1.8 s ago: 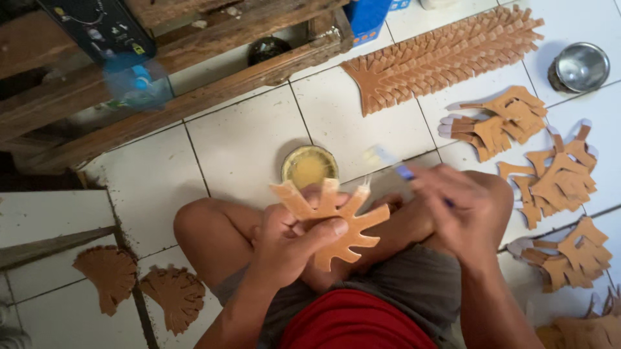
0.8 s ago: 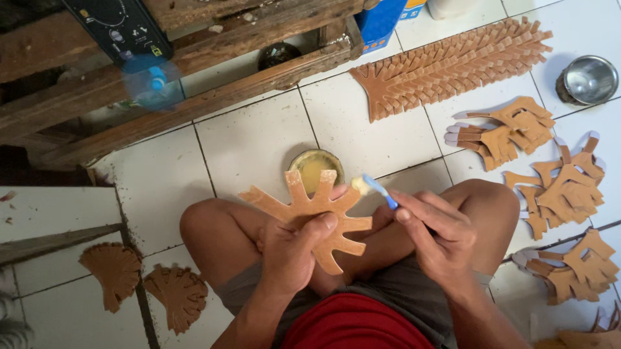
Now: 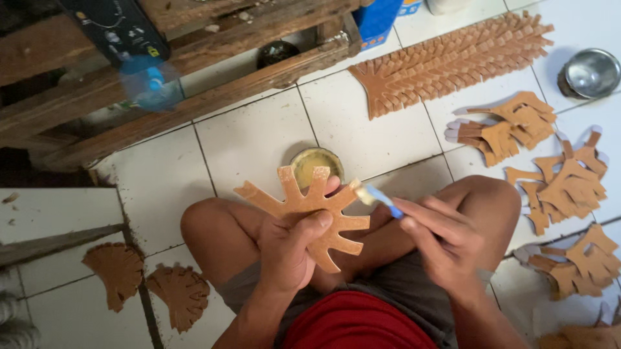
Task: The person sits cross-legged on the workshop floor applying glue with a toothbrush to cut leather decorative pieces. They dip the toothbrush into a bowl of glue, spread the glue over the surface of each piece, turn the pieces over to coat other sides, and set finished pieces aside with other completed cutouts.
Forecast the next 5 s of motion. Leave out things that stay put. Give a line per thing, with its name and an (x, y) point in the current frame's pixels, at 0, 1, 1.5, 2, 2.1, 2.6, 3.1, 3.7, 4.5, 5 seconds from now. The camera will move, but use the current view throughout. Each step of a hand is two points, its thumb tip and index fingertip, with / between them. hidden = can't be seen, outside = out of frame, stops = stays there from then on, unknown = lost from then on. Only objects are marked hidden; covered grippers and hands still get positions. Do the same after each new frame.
blue toothbrush: (391, 207) (402, 196) (393, 175) (380, 193) (390, 197) (383, 183) (366, 201) (387, 187) (500, 139) (487, 123)
tan fan-shaped leather cutout: (310, 210) (303, 202) (297, 200) (297, 187) (296, 186) (295, 189) (272, 177) (282, 170) (359, 114) (369, 80)
left hand: (323, 217)/(327, 183) (314, 203)/(308, 170) (304, 208)/(302, 170) (309, 191)/(291, 152) (307, 193)/(288, 155) (307, 195)/(296, 160) (300, 179)/(297, 161) (307, 170)/(311, 155) (356, 121)/(355, 123) (363, 83)/(363, 92)
right hand: (406, 215)/(399, 196) (409, 211)/(406, 191) (409, 195)/(405, 179) (393, 209)/(390, 189) (398, 209)/(395, 189) (394, 205)/(386, 190) (378, 215)/(371, 193) (394, 202)/(389, 186) (501, 152)/(493, 149) (489, 133)/(482, 133)

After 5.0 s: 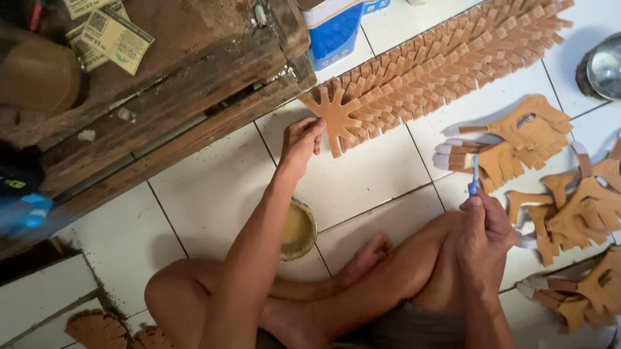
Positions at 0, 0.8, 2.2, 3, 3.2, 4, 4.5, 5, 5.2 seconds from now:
blue toothbrush: (475, 184) (468, 178) (288, 243) outside outside outside outside outside outside
left hand: (324, 121)/(326, 130) (323, 120)/(323, 130) outside outside outside outside outside outside outside
right hand: (476, 202)/(469, 195) (468, 193)/(464, 184) (290, 248)/(291, 240) outside outside outside outside outside outside

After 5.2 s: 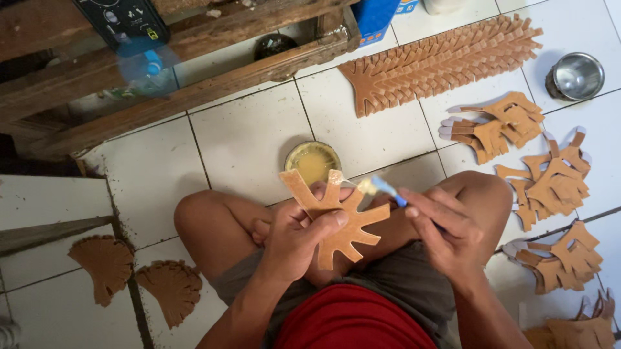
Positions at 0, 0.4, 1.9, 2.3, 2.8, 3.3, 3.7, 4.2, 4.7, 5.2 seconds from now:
blue toothbrush: (397, 198) (418, 165) (443, 166) (390, 182) (391, 187) (385, 165) (391, 162) (411, 164) (385, 177) (354, 152)
tan fan-shaped leather cutout: (336, 221) (328, 215) (304, 194) (303, 193) (297, 181) (297, 179) (293, 182) (285, 174) (291, 169) (270, 167)
left hand: (338, 216)/(347, 195) (335, 218)/(338, 192) (327, 196)/(323, 170) (327, 195)/(317, 163) (324, 181)/(307, 146) (321, 180)/(305, 147) (321, 187)/(318, 164) (310, 176)/(306, 160) (317, 168)/(312, 145) (277, 161)/(282, 138)
right hand: (413, 212)/(408, 191) (433, 184)/(430, 170) (448, 186)/(445, 168) (402, 196)/(398, 177) (403, 199)/(399, 179) (399, 185)/(395, 170) (400, 187)/(394, 163) (420, 179)/(415, 160) (395, 188)/(388, 172) (364, 165)/(360, 152)

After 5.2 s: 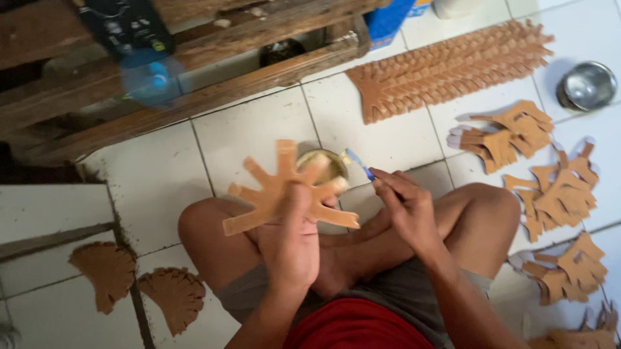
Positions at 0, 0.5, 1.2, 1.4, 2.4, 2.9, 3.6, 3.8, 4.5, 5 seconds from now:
blue toothbrush: (367, 172) (351, 178) (401, 194) (410, 195) (511, 152) (496, 136) (492, 137) (491, 137) (336, 156) (326, 169)
tan fan-shaped leather cutout: (285, 195) (234, 189) (293, 176) (294, 174) (362, 105) (371, 85) (367, 89) (368, 88) (356, 94) (356, 94)
left hand: (293, 190)/(297, 163) (259, 196)/(257, 181) (328, 184)/(333, 176) (330, 187)/(335, 175) (354, 110)/(354, 114) (363, 86)/(363, 91) (360, 91)/(359, 97) (359, 92)/(359, 97) (181, 177)/(177, 167) (96, 268)/(87, 276)
right hand: (377, 185)/(372, 171) (366, 187)/(356, 174) (407, 207)/(405, 187) (415, 212)/(411, 193) (511, 166)/(508, 155) (497, 147)/(495, 139) (494, 147)/(493, 140) (492, 148)/(491, 140) (347, 166)/(342, 155) (336, 178)/(332, 168)

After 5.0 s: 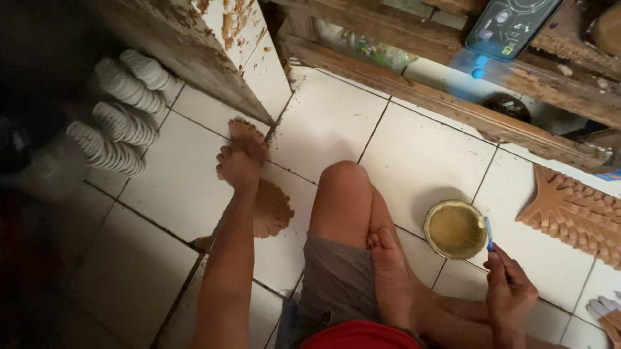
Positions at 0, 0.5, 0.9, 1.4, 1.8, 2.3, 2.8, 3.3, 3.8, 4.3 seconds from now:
blue toothbrush: (490, 242) (512, 270) (556, 314) (562, 322) outside (586, 341) (589, 315) (566, 333) (620, 337) outside
tan fan-shaped leather cutout: (246, 143) (409, 238) (484, 328) (490, 339) (494, 333) (506, 310) (513, 320) (502, 305) (507, 306) (510, 308)
left hand: (248, 151)/(238, 151) (399, 227)/(402, 220) (494, 313)/(511, 290) (497, 326)/(517, 303) (500, 319)/(517, 296) (514, 310)/(527, 292) (518, 315)/(532, 295) (514, 304)/(523, 292) (516, 308)/(527, 293) (519, 311)/(526, 286)
right hand: (494, 257)/(495, 246) (520, 295)/(521, 277) (563, 337)/(572, 316) outside/(573, 329) outside outside/(604, 341) (599, 345)/(604, 323) outside/(580, 335) outside outside

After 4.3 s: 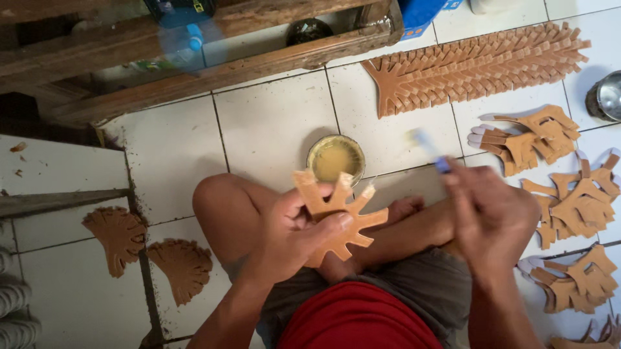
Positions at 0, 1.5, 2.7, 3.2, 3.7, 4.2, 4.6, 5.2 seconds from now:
blue toothbrush: (439, 162) (384, 163) (424, 188) (411, 188) (415, 199) (448, 157) (417, 198) (460, 163)
tan fan-shaped leather cutout: (336, 219) (308, 212) (329, 186) (333, 193) (329, 193) (332, 196) (334, 190) (321, 184)
left hand: (339, 218)/(341, 190) (313, 217)/(314, 194) (342, 196)/(352, 186) (350, 202)/(359, 173) (349, 201)/(353, 169) (350, 206)/(348, 175) (357, 191)/(347, 159) (341, 192)/(327, 153)
right hand: (454, 183)/(455, 167) (403, 180)/(394, 163) (437, 204)/(434, 186) (426, 207)/(423, 188) (425, 205)/(423, 186) (457, 173)/(456, 159) (430, 211)/(430, 192) (465, 184)/(466, 166)

